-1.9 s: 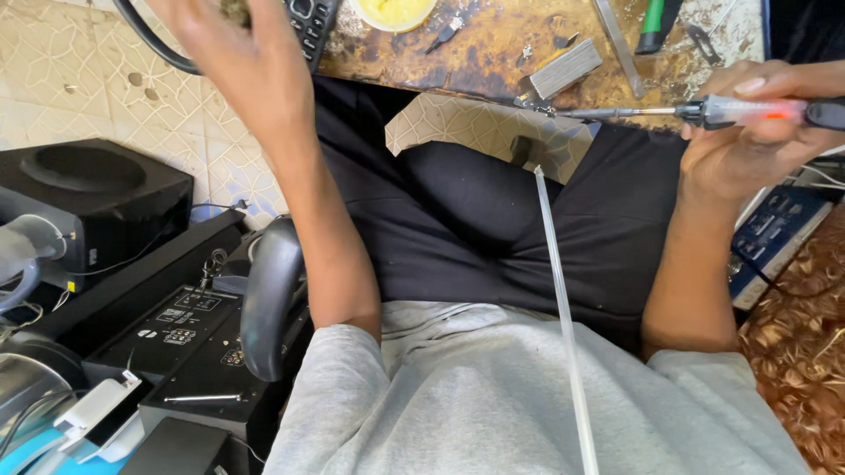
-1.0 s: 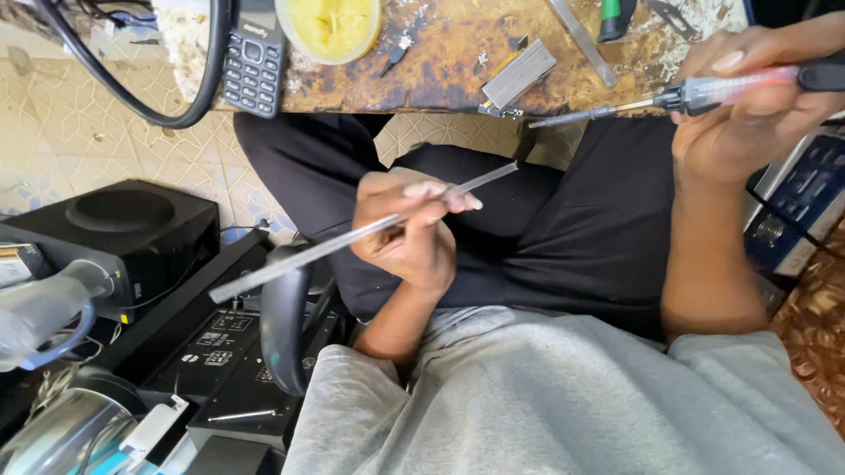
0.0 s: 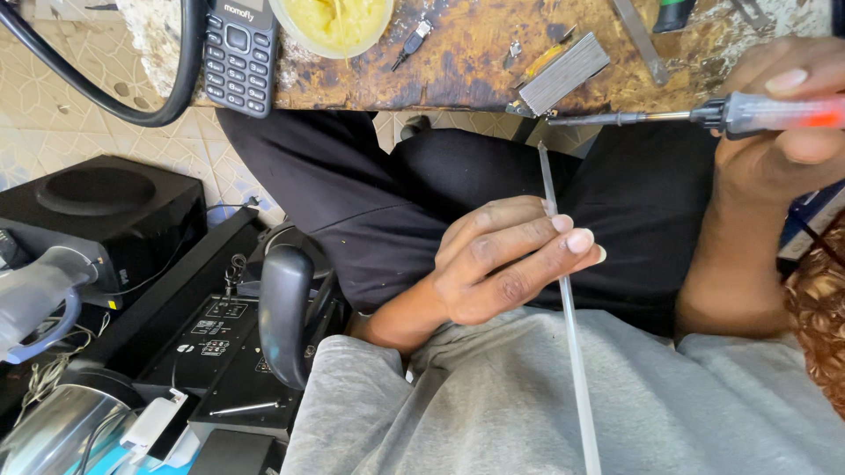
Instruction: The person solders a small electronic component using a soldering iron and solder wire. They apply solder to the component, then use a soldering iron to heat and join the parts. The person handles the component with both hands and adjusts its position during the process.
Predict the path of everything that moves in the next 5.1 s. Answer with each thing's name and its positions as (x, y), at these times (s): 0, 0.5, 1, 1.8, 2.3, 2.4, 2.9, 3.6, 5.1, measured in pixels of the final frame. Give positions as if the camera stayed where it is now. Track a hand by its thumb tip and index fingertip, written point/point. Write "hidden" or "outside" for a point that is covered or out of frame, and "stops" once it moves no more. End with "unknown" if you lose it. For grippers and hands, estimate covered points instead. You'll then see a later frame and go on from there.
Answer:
soldering iron with clear and black handle: (723, 115) (721, 120) (720, 123) (737, 137) (745, 143) (744, 144) (786, 142) (766, 123) (745, 133)
long translucent glue stick: (568, 301) (556, 299) (560, 296) (561, 287) (563, 286) (564, 287) (564, 283) (566, 290) (572, 286)
left hand: (596, 245)/(576, 238) (580, 249)/(564, 240) (578, 242)/(571, 237) (567, 232)/(561, 221) (564, 229)/(561, 219) (563, 231)/(562, 219) (563, 224)/(561, 214) (570, 215)/(552, 200) (575, 203)/(564, 177)
right hand: (809, 143)/(773, 83) (797, 151)/(770, 88) (795, 153)/(769, 91) outside/(809, 99) (691, 119)/(739, 106) (678, 134)/(728, 115) (809, 145)/(767, 145) outside/(784, 133) (808, 76)/(814, 96)

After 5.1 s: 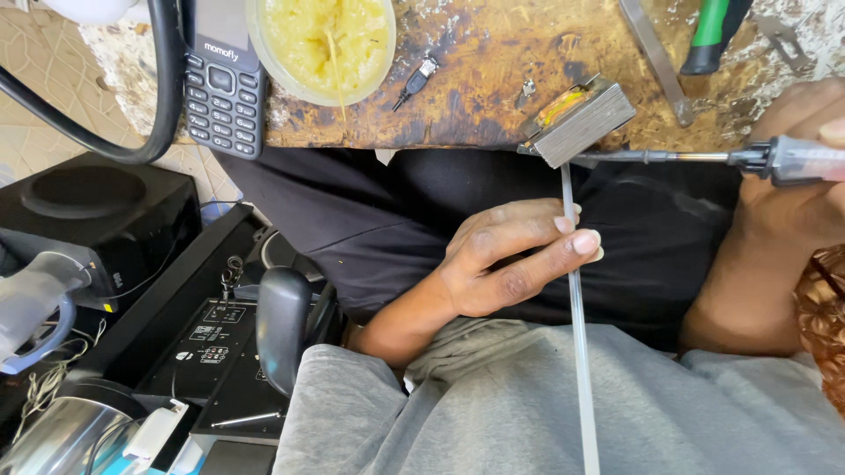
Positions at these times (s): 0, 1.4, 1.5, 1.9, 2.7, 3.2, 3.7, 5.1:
soldering iron with clear and black handle: (766, 160) (787, 170) (785, 169) (757, 159) (746, 158) (735, 187) stops
left hand: (586, 246)/(579, 232) (583, 256)/(569, 248) (580, 257)/(564, 248) (569, 246)/(553, 239) (574, 239)/(554, 232) (573, 238)/(555, 229) (575, 236)/(555, 227) (578, 229)/(568, 225)
right hand: (840, 104)/(843, 124) (839, 128)/(820, 134) outside outside/(807, 126) (839, 192)/(799, 133) (825, 263)/(788, 177) (828, 266)/(792, 176) (825, 268)/(784, 177)

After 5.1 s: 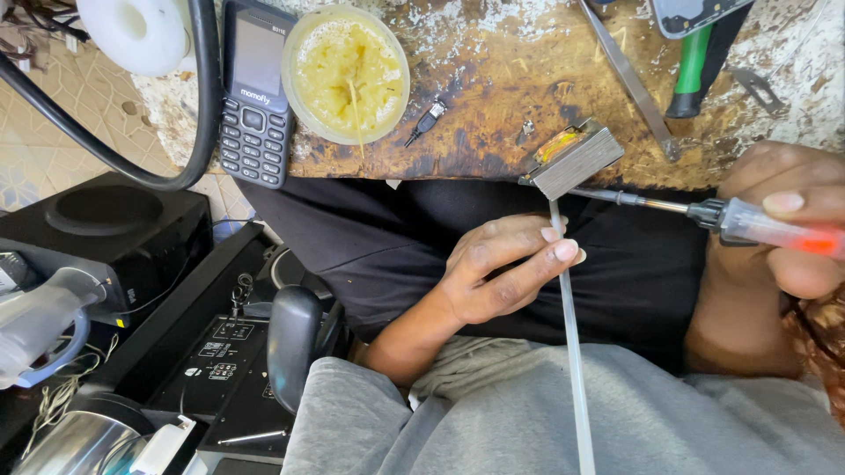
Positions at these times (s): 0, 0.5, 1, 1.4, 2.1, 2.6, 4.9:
soldering iron with clear and black handle: (720, 216) (800, 284) (760, 230) (738, 218) (732, 222) (732, 223) (757, 227)
left hand: (573, 251)/(562, 247) (556, 255)/(562, 254) (584, 267)/(568, 260) (580, 258)/(567, 252) (576, 253)/(562, 249) (576, 253)/(560, 248) (577, 262)/(563, 262)
right hand: (809, 290)/(769, 203) (795, 264)/(790, 269) outside/(824, 227) (834, 274)/(791, 203) (827, 288)/(788, 208) (828, 288)/(785, 209) outside/(812, 242)

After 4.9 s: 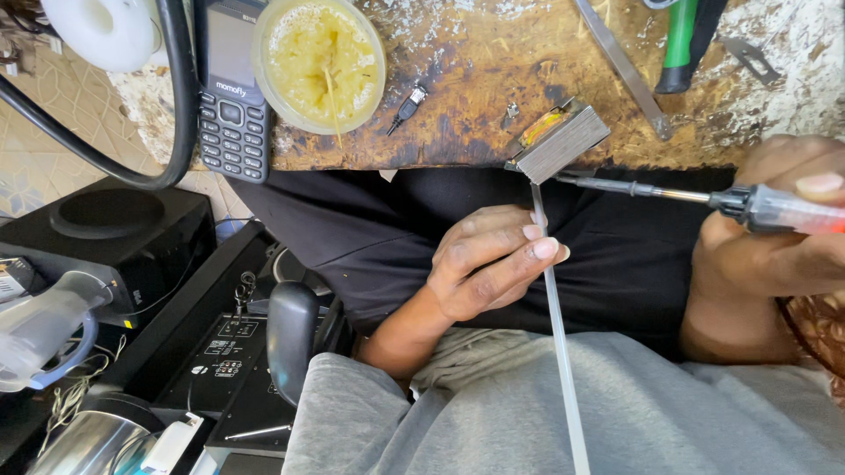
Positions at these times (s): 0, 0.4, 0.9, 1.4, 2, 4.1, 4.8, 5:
soldering iron with clear and black handle: (746, 205) (721, 192) (719, 195) (718, 199) (719, 201) (772, 228) (792, 266) (822, 298)
long translucent glue stick: (557, 325) (556, 320) (557, 319) (556, 320) (556, 319) (559, 340) (365, 307) (367, 308)
left hand: (562, 246)/(545, 246) (564, 242)/(544, 241) (565, 242)/(543, 238) (563, 241)/(542, 237) (564, 241)/(542, 236) (564, 261)/(546, 261) (453, 263)/(430, 258) (428, 262)/(394, 267)
right hand: outside/(804, 218) (821, 243)/(774, 171) (815, 249)/(772, 172) (810, 249)/(774, 180) (810, 256)/(775, 182) outside/(822, 244) outside outside

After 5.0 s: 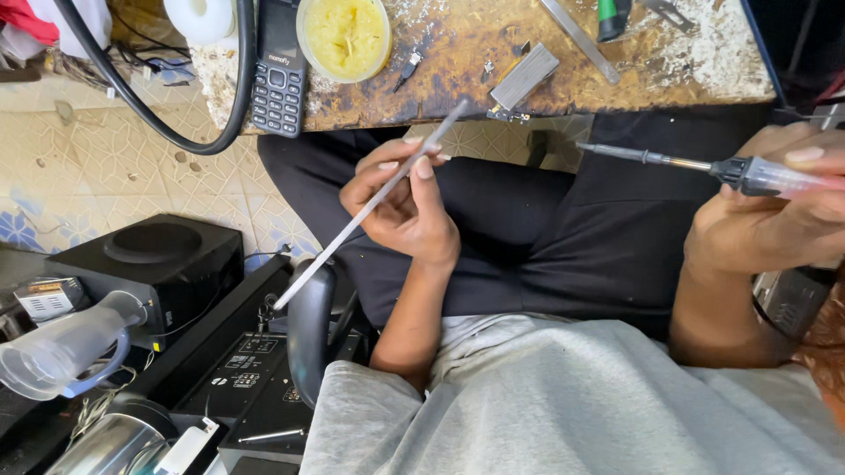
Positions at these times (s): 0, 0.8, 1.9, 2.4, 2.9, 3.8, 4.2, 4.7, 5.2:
soldering iron with clear and black handle: (742, 173) (759, 246) (723, 248) (682, 187) (670, 186) (742, 164) (719, 171) (649, 185) (588, 100)
long translucent glue stick: (371, 205) (399, 206) hidden hidden (449, 19) stops
left hand: (418, 164)/(393, 171) (413, 186)/(408, 155) unknown
right hand: (826, 194)/(780, 155) (841, 305)/(816, 239) (743, 323)/(736, 247) (711, 234)/(700, 195) (702, 198)/(700, 191) (805, 173)/(788, 170) (777, 186)/(760, 175) (634, 217)/(597, 217) (517, 140)/(549, 128)

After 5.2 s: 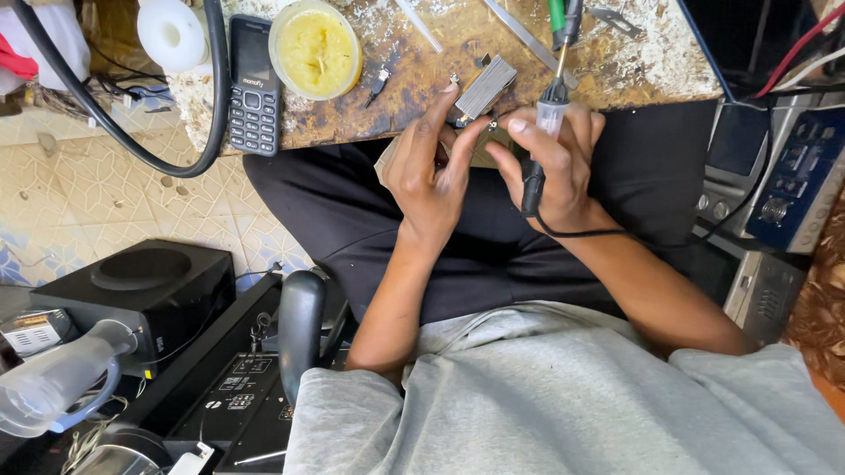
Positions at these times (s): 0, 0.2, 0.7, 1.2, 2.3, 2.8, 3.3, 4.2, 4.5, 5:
soldering iron with clear and black handle: (552, 100) (544, 97) (548, 90) (547, 84) (646, 138) (628, 144) (657, 162) (557, 178) (558, 185) (558, 188)
small metal transformer block: (485, 87) (484, 88) (463, 76) (435, 77) stops
left hand: (480, 117)/(454, 94) (480, 118)/(454, 93) (457, 109)/(431, 91) (466, 138)/(436, 131) (484, 128)/(457, 115) (481, 126)/(456, 116) (475, 123)/(454, 118) (476, 118)/(454, 123) stops
right hand: (490, 141)/(516, 128) (489, 129)/(510, 122) (492, 124)/(512, 116) (493, 118)/(511, 108) (645, 151)/(664, 152) (630, 154)/(653, 158) (656, 179)/(677, 176) (547, 199)/(574, 197) (548, 206)/(572, 203) (547, 211)/(568, 205)

